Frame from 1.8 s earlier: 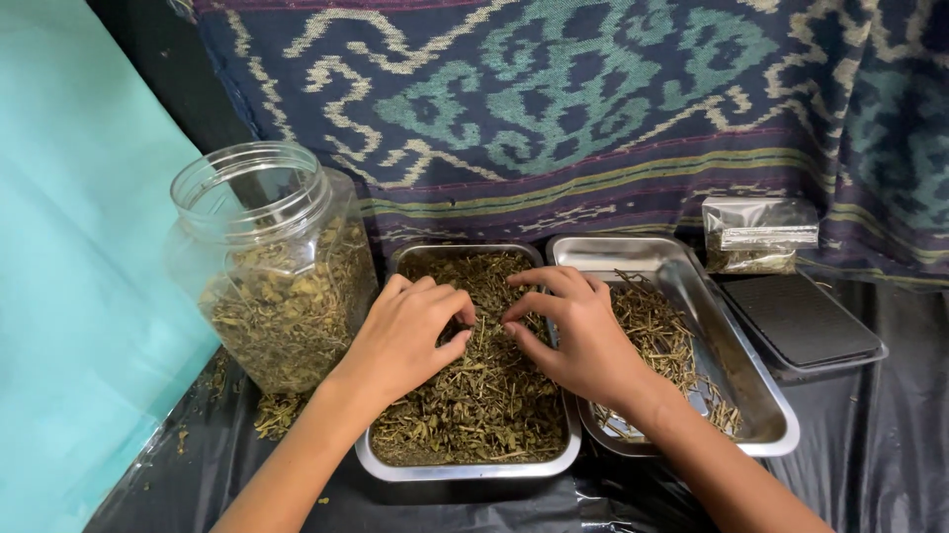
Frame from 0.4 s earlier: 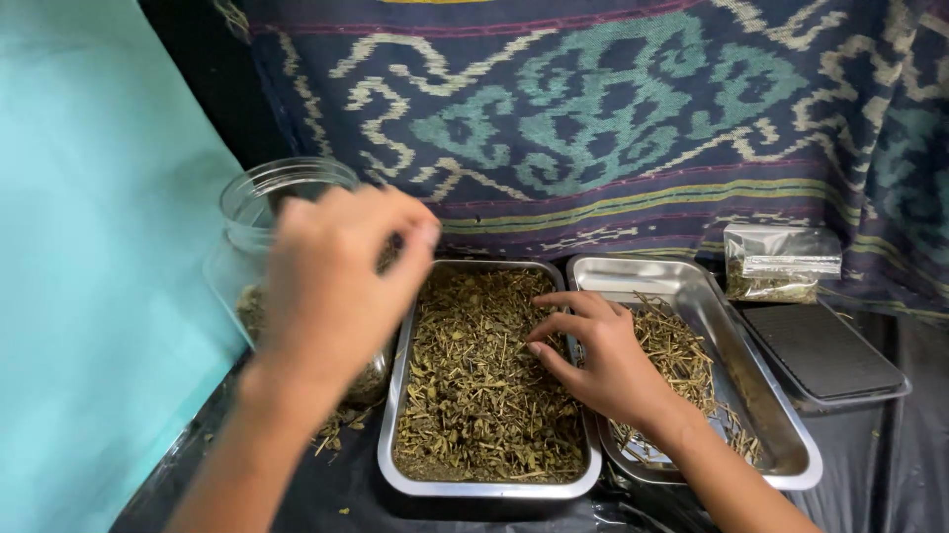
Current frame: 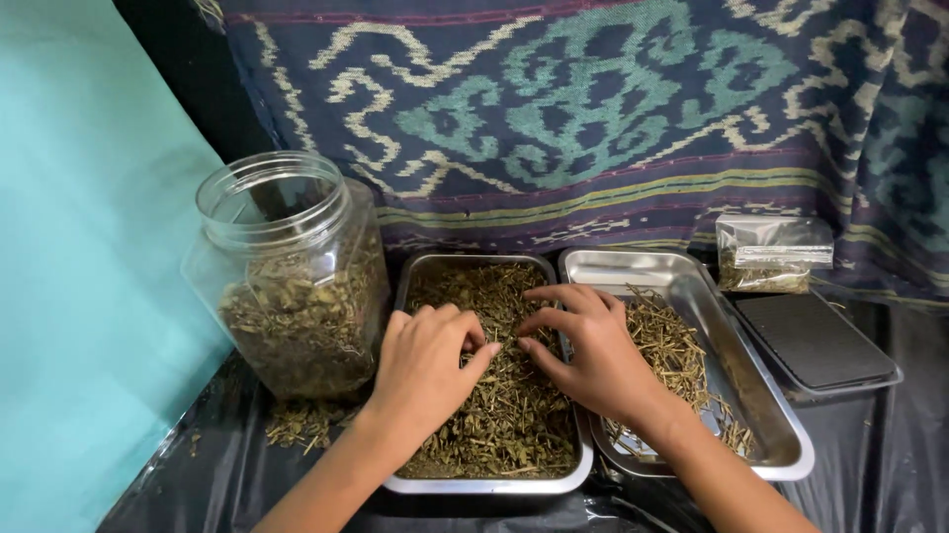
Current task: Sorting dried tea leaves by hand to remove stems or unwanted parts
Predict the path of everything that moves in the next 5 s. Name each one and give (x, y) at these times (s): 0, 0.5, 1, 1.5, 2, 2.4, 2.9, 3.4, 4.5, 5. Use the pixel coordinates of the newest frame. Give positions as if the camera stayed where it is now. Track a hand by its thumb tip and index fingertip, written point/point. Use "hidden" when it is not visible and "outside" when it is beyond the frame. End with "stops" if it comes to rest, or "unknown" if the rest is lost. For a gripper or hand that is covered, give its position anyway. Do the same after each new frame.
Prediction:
left hand: (493, 346)/(480, 347) (495, 346)/(490, 350) (485, 344)/(484, 340) (475, 332)/(474, 336) (500, 351)/(499, 331) (505, 353)/(506, 341) (283, 175)/(291, 179) (301, 167)/(309, 156) (475, 362)/(468, 342) (469, 319)/(475, 306)
right hand: (529, 343)/(522, 337) (522, 345)/(516, 329) (565, 319)/(565, 313) (528, 347)/(527, 340) (515, 353)/(518, 346) (516, 351)/(516, 338) stops

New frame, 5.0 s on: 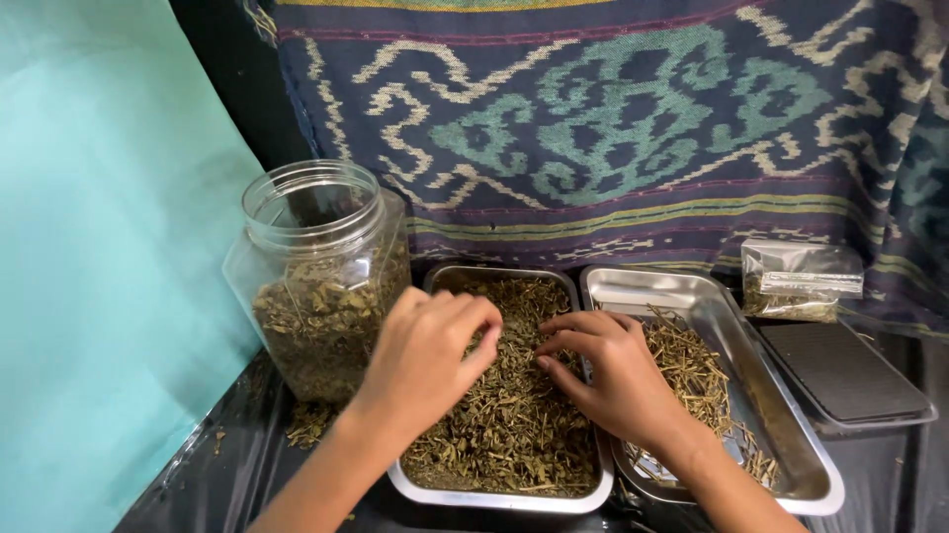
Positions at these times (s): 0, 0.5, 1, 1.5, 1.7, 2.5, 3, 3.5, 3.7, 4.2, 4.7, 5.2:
small dried tea leaf: hidden hidden (523, 365) (539, 353) (524, 317) hidden hidden hidden hidden hidden hidden hidden
left hand: (496, 333)/(502, 321) (315, 166)/(319, 167) (523, 333)/(531, 320) (532, 356)/(533, 348) (512, 317)/(517, 311) (496, 252)/(490, 246) (498, 372)/(501, 344) (511, 402)/(499, 338) (496, 340)/(500, 319) (504, 349)/(499, 343) stops
right hand: (540, 367)/(537, 352) (529, 380)/(525, 366) (521, 385)/(520, 370) (542, 354)/(531, 351) (539, 357)/(533, 346) (535, 362)/(531, 353) (544, 361)/(541, 359) (546, 360)/(542, 358) (537, 371)/(530, 366) (528, 385)/(531, 376) (589, 342)/(588, 340) (576, 353)/(575, 349)

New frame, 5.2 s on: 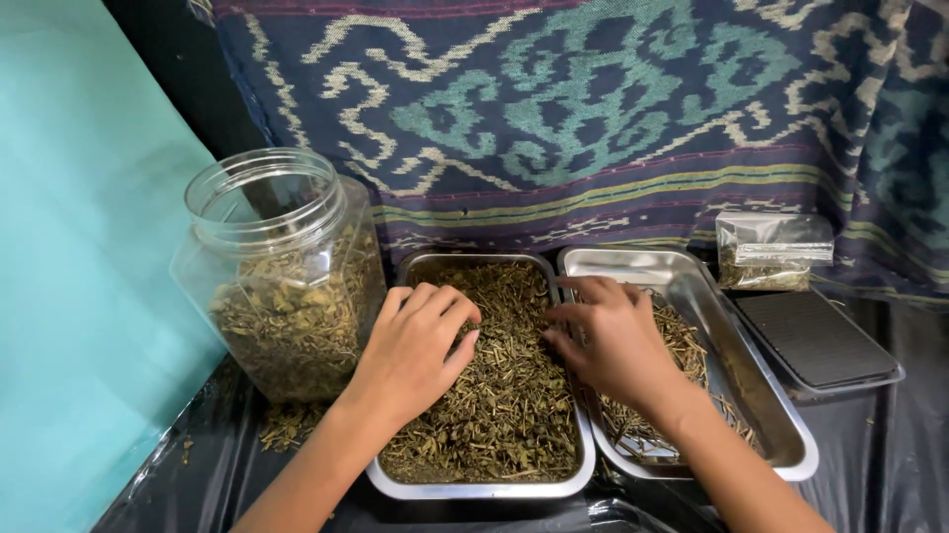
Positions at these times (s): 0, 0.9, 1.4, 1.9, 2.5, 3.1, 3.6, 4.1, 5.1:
left hand: (475, 331)/(473, 325) (474, 353)/(471, 355) (494, 350)/(490, 349) (477, 331)/(474, 331) (480, 332)/(476, 333) (475, 339)/(471, 338) (470, 333)/(467, 336) (481, 341)/(478, 343) (473, 333)/(470, 335)
right hand: (553, 335)/(552, 331) (578, 317)/(578, 312) (513, 354)/(506, 342) (606, 304)/(607, 291) (514, 366)/(509, 356) (531, 342)/(526, 340) (578, 331)/(580, 319) (515, 367)/(512, 358) (565, 320)/(569, 317)

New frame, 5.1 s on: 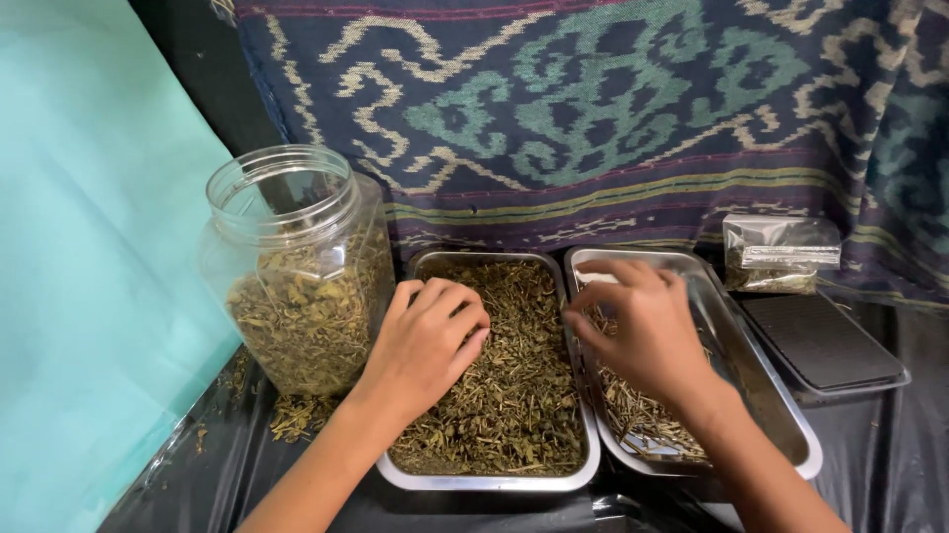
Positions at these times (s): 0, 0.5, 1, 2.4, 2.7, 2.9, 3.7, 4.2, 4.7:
left hand: (482, 330)/(479, 332) (479, 326)/(475, 329) (481, 330)/(480, 334) (484, 328)/(481, 329) (482, 320)/(480, 320) (479, 315)/(481, 313) (461, 301)/(470, 293) (455, 303)/(470, 292) (480, 319)/(489, 315)
right hand: (573, 318)/(577, 316) (619, 324)/(614, 314) (520, 368)/(517, 356) (542, 352)/(534, 347) (537, 351)/(539, 346) (539, 348)/(543, 341) (507, 378)/(499, 354) (475, 390)/(470, 374) (523, 349)/(516, 341)

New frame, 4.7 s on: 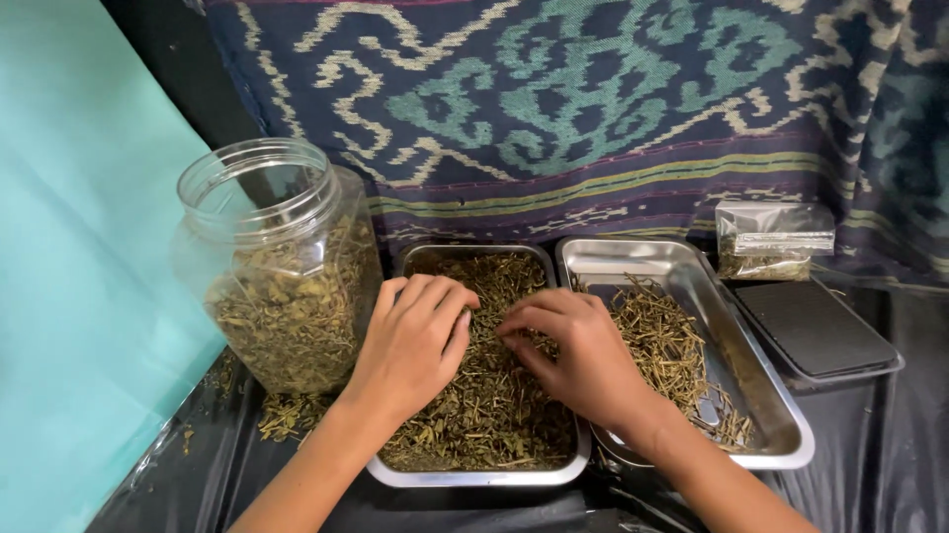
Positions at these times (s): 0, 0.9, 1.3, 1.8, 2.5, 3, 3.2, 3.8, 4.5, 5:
small dried tea leaf: hidden hidden hidden hidden (514, 333) (498, 313) (421, 233) hidden hidden hidden
left hand: (466, 315)/(476, 310) (487, 329)/(487, 320) (502, 336)/(499, 333) (491, 323)/(491, 324) (507, 338)/(520, 326) (490, 314)/(495, 308) (402, 220)/(410, 238) (280, 150)/(268, 146) (511, 320)/(520, 292) (503, 320)/(503, 321)
right hand: (511, 344)/(503, 336) (512, 334)/(500, 316) (511, 346)/(498, 313) (526, 363)/(525, 356) (516, 336)/(516, 333) (518, 320)/(517, 316) (518, 325)/(517, 315) (520, 338)/(514, 320) (519, 327)/(521, 318) (523, 314)/(513, 314)

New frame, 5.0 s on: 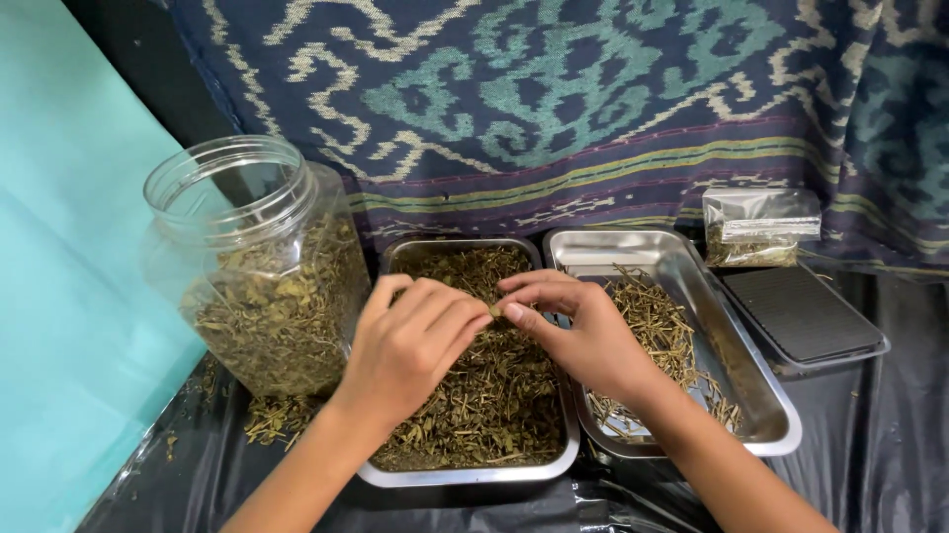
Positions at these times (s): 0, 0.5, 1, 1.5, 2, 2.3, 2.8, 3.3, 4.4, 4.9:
clump of dried tea leaves: hidden hidden hidden (482, 358) (485, 359) (487, 339) (483, 361) hidden hidden hidden
left hand: (486, 316)/(485, 317) (241, 156)/(235, 181) (449, 278)/(461, 255) (475, 282)/(473, 289) (501, 403)/(478, 309) (496, 372)/(482, 306) (463, 326)/(483, 318) (462, 320)/(466, 318) (457, 318)/(456, 316) (454, 312)/(455, 312)
right hand: (506, 309)/(496, 309) (499, 319)/(493, 314) (506, 313)/(498, 308) (508, 321)/(501, 314) (506, 319)/(500, 316) (513, 313)/(502, 310) (516, 313)/(507, 312) (501, 361)/(501, 351) (592, 293)/(596, 282) (551, 317)/(550, 312)

